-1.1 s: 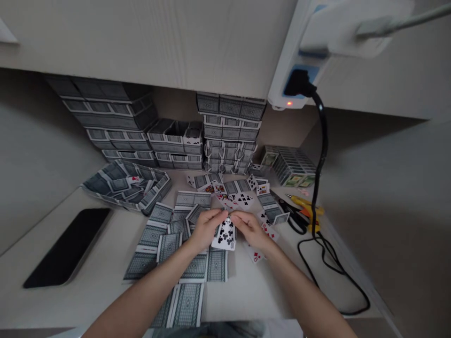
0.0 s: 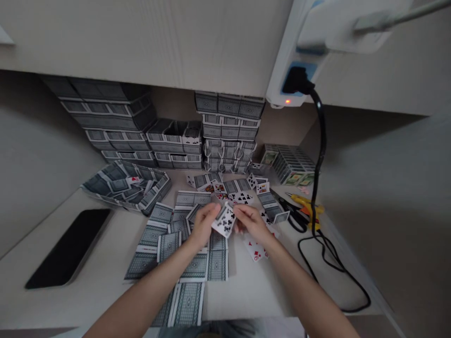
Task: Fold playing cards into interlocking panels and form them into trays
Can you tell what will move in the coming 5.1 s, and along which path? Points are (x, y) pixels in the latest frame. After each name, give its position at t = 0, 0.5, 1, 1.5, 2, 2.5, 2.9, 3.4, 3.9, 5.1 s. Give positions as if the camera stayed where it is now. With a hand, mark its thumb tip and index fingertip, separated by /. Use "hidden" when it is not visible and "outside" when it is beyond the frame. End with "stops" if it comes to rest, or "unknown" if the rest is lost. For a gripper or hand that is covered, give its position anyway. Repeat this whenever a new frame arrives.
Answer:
ten of clubs card with folded edges: (225, 221) (225, 210) (226, 209) (225, 210) (223, 213) (224, 214) (224, 215) (226, 217) (224, 219) (227, 223)
left hand: (223, 208)/(220, 220) (227, 208)/(222, 210) (225, 208)/(224, 209) (225, 207)/(224, 211) (216, 205)/(218, 207) (215, 209)/(218, 210) (217, 209)/(219, 208) (217, 210)/(220, 211) (218, 209)/(221, 210) (224, 210)/(220, 220)
right hand: (234, 212)/(231, 218) (236, 207)/(233, 207) (237, 205)/(236, 209) (235, 209)/(232, 201) (230, 210)/(231, 207) (232, 209)/(230, 206) (232, 209)/(231, 208) (232, 210)/(230, 209) (233, 212)/(230, 209) (231, 211)/(227, 218)

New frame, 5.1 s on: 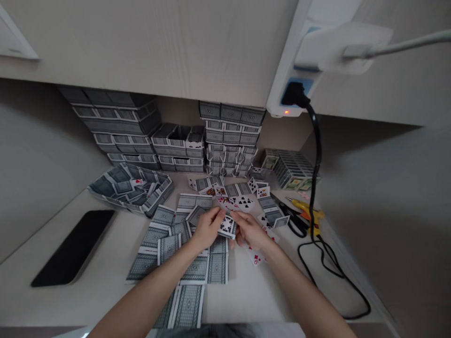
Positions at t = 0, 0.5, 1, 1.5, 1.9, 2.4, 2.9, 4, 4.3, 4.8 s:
ten of clubs card with folded edges: (228, 226) (229, 229) (228, 229) (227, 229) (226, 228) (226, 229) (224, 215) (229, 221) (230, 218) (233, 214)
left hand: (225, 213)/(221, 224) (228, 217)/(222, 225) (229, 216)/(223, 225) (230, 216)/(222, 225) (228, 214)/(221, 224) (227, 211)/(222, 224) (221, 207)/(219, 218) (223, 214)/(232, 203) (221, 212)/(225, 206) (214, 207)/(214, 202)
right hand: (232, 215)/(228, 221) (231, 217)/(228, 226) (232, 219)/(232, 228) (229, 221)/(226, 227) (229, 221)/(224, 227) (231, 221)/(223, 225) (226, 219)/(230, 221) (229, 222)/(226, 215) (231, 219)/(225, 215) (238, 210)/(236, 211)

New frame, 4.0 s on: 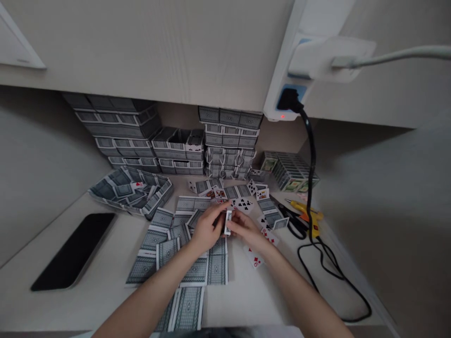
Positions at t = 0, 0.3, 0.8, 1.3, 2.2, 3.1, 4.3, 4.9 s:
ten of clubs card with folded edges: (228, 223) (230, 219) (233, 216) (244, 207) (233, 214) (231, 219) (237, 214) (238, 217)
left hand: (222, 216)/(231, 205) (220, 214)/(225, 208) (213, 209)/(213, 203) (228, 219)/(224, 213) (228, 227)/(228, 227) (228, 230)/(228, 225) (229, 224)/(230, 217) (233, 230)/(232, 208)
right hand: (229, 224)/(226, 217) (231, 220)/(225, 217) (238, 212)/(235, 213) (247, 206)/(244, 203) (233, 215)/(233, 208) (230, 221)/(233, 212) (231, 225)/(238, 204) (232, 224)/(240, 197)

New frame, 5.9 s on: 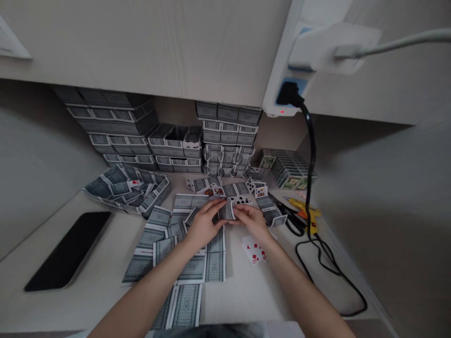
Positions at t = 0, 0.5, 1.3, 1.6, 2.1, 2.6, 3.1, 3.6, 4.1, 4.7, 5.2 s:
ten of clubs card with folded edges: (228, 210) (228, 212) (228, 210) (228, 211) (229, 217) (228, 219) (220, 207) (211, 203) (207, 216) (206, 216) (214, 223)
panel of interlocked cards: (178, 254) (178, 254) (178, 254) (178, 254) (178, 254) (178, 254) (180, 254) (203, 237) (202, 235) (204, 244) (204, 244)
left hand: (224, 220)/(227, 202) (225, 221)/(230, 205) (224, 220)/(227, 202) (225, 221)/(230, 204) (236, 228)/(227, 215) (222, 210)/(217, 224) (213, 200)/(214, 209) (204, 195)/(206, 197) (193, 257)/(206, 210) (198, 242)/(202, 217) (201, 245)/(221, 212)
right hand: (235, 211)/(234, 208) (234, 213)/(236, 216) (230, 218)/(228, 206) (231, 219)/(228, 215) (235, 211)/(237, 221) (237, 207)/(233, 223) (218, 230)/(221, 235) (237, 216)/(236, 221) (242, 212)/(239, 209) (227, 225)/(222, 218) (228, 224)/(221, 221)

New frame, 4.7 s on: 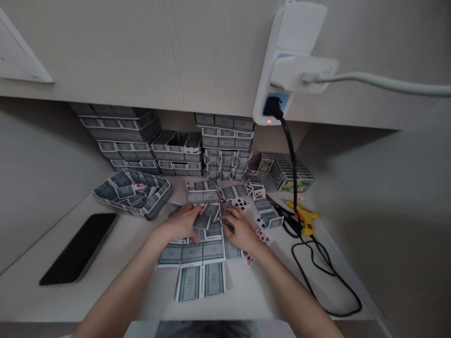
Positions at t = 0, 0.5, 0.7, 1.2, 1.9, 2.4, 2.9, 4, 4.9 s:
ten of clubs card with folded edges: (205, 218) (212, 224) (213, 225) (214, 216) (212, 224) (207, 218) (213, 222) (214, 232) hidden
folded gray-backed card: (190, 219) (190, 219) (190, 219) (190, 219) (202, 242) (209, 231) hidden hidden hidden
left hand: (197, 242)/(202, 219) (200, 245)/(220, 214) (201, 247)/(219, 215) (206, 230)/(216, 212) (196, 247)/(203, 237) (206, 240)/(214, 208) (216, 235)/(223, 212) (218, 242)/(222, 227) (228, 198)/(228, 190)
right hand: (225, 226)/(220, 220) (226, 225)/(219, 223) (224, 226)/(219, 226) (221, 225)/(220, 213) (220, 228)/(218, 216) (219, 231)/(217, 223) (225, 224)/(223, 213) (223, 228)/(225, 207) (223, 224)/(222, 210)

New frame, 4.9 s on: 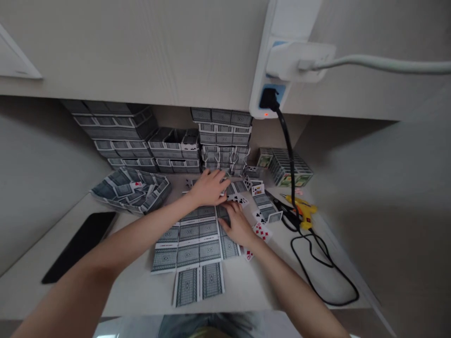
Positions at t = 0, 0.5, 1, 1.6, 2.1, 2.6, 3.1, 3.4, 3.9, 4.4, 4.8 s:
panel of interlocked cards: (197, 239) (197, 239) (194, 243) (188, 248) (213, 242) (205, 238) (206, 243) (200, 245) (199, 245) (199, 248) (199, 250)
eight of spades card: (240, 200) (240, 200) (241, 204) (242, 204) (243, 200) (240, 193) (234, 197) (235, 200) (232, 202) (233, 206) (233, 207)
left hand: (226, 194)/(226, 186) (244, 189)/(249, 177) (220, 217)/(231, 213) (211, 221)/(218, 215) (209, 213)/(209, 205) (189, 216)/(186, 210) (223, 211)/(216, 200) (219, 211)/(210, 203) (220, 218)/(211, 203) (221, 219)/(213, 205) (221, 217)/(215, 205)
right hand: (222, 220)/(220, 206) (226, 216)/(223, 205) (237, 210)/(243, 197) (236, 208)/(244, 196) (245, 204)/(250, 193) (252, 197)/(252, 196) (243, 201)/(244, 197) (243, 203)/(244, 200) (240, 204)/(240, 203) (240, 205)/(240, 210) (236, 207)/(239, 213)

